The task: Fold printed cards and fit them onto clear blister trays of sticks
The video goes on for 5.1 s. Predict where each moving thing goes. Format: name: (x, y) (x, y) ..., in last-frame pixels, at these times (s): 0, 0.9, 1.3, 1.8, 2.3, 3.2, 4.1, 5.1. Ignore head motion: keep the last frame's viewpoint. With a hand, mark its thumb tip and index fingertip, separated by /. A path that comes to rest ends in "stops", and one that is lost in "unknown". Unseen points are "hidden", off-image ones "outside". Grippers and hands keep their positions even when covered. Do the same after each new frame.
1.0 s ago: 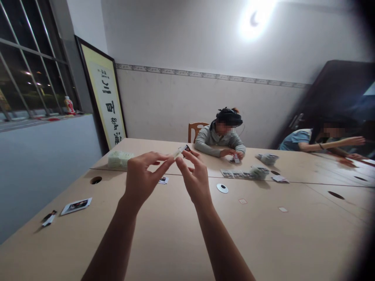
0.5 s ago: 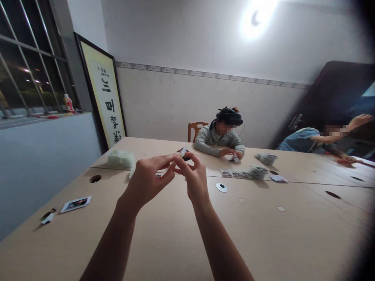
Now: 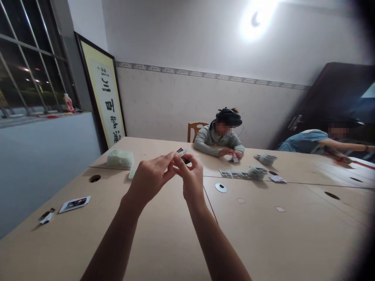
clear blister tray of yellow-green sticks: (178, 156) (171, 159) (175, 160) (175, 162) (177, 163) stops
black printed card: (182, 154) (173, 162) (174, 159) (174, 160) (176, 160) stops
left hand: (175, 161)/(178, 155) (165, 157)/(170, 149) (140, 148)/(140, 138) (150, 161)/(164, 153) (158, 162)/(167, 167) (174, 170)/(181, 165) (180, 174)/(180, 169) (184, 181)/(184, 163)
right hand: (174, 154)/(181, 156) (179, 153)/(168, 154) (185, 151)/(178, 155) (183, 150)/(176, 155) (185, 151)/(177, 155) (186, 152)/(179, 155) (186, 152)/(180, 153) (186, 151)/(182, 155)

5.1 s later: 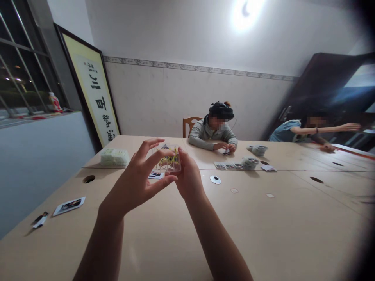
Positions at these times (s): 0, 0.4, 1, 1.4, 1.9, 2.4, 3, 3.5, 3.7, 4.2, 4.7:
left hand: (174, 176)/(174, 158) (175, 178)/(179, 169) (179, 175)/(176, 151) (175, 171)/(176, 152) (148, 144)/(134, 130) (145, 147)/(147, 142) (152, 156)/(164, 152) (153, 156)/(164, 153) (156, 155)/(163, 153) stops

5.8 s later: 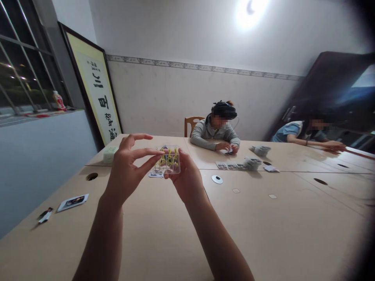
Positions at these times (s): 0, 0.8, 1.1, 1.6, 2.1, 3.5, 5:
clear blister tray of yellow-green sticks: (168, 161) (169, 159) (170, 155) (168, 154) (156, 148) (160, 152) (178, 149)
black printed card: (168, 158) (169, 156) (173, 152) (169, 154) (164, 156) (169, 157) (191, 140)
left hand: (160, 154)/(163, 151) (145, 144)/(144, 137) (137, 138)/(130, 129) (177, 167)/(180, 147) (159, 150)/(159, 136) (163, 154)/(163, 141) (173, 156)/(175, 154)
right hand: (177, 147)/(170, 150) (180, 147)/(170, 150) (182, 146)/(174, 146) (175, 151)/(170, 150) (168, 156)/(166, 156) (171, 158)/(180, 155) (186, 151)/(204, 142)

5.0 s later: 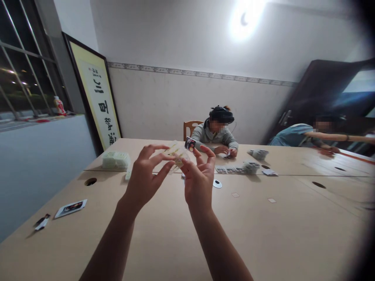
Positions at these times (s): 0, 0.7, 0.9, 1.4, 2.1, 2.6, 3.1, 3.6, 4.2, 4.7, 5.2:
clear blister tray of yellow-green sticks: (178, 154) (162, 155) (171, 160) (180, 165) (179, 172) stops
black printed card: (190, 145) (201, 152) (198, 161) (194, 164) (191, 168) stops
left hand: (173, 160)/(174, 158) (162, 153)/(156, 142) (170, 157)/(165, 149) (188, 172)/(178, 157) (182, 165)/(177, 161) (181, 164)/(177, 159) (179, 164)/(177, 161) stops
right hand: (185, 156)/(202, 147) (204, 147)/(210, 143) (197, 153)/(202, 151) (185, 160)/(188, 158) (184, 164)/(187, 157) (185, 166)/(186, 166) stops

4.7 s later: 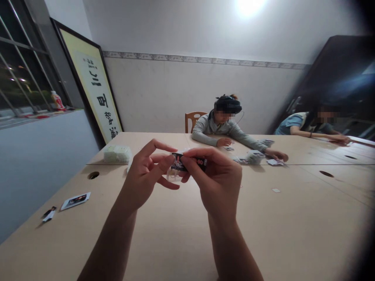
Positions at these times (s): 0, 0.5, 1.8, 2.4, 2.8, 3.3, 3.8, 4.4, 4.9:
clear blister tray of yellow-green sticks: (178, 167) (178, 167) (185, 157) (184, 155) (181, 154) (179, 157) (181, 170) stops
black printed card: (189, 162) (189, 162) (178, 162) (177, 163) (175, 163) (197, 168) (190, 169) stops
left hand: (177, 156)/(174, 153) (178, 156)/(173, 154) (186, 172)/(171, 155) (186, 172)/(170, 156) (184, 170)/(171, 155) (181, 166)/(166, 148) (181, 169)/(175, 158) (175, 163)/(176, 158) (174, 163)/(177, 159)
right hand: (183, 158)/(186, 158) (184, 158)/(185, 158) (183, 165)/(176, 168) (184, 162)/(177, 168) (182, 163)/(173, 171) (193, 164)/(199, 159) (186, 167)/(187, 169) stops

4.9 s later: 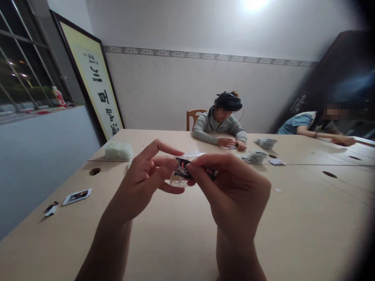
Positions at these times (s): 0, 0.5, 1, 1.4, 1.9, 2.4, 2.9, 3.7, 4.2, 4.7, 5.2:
left hand: (178, 161)/(181, 157) (178, 160)/(180, 157) (177, 161)/(179, 158) (179, 160)/(179, 158) (177, 159)/(179, 156) (181, 159)/(178, 158) (172, 153)/(174, 154) (179, 161)/(178, 157) stops

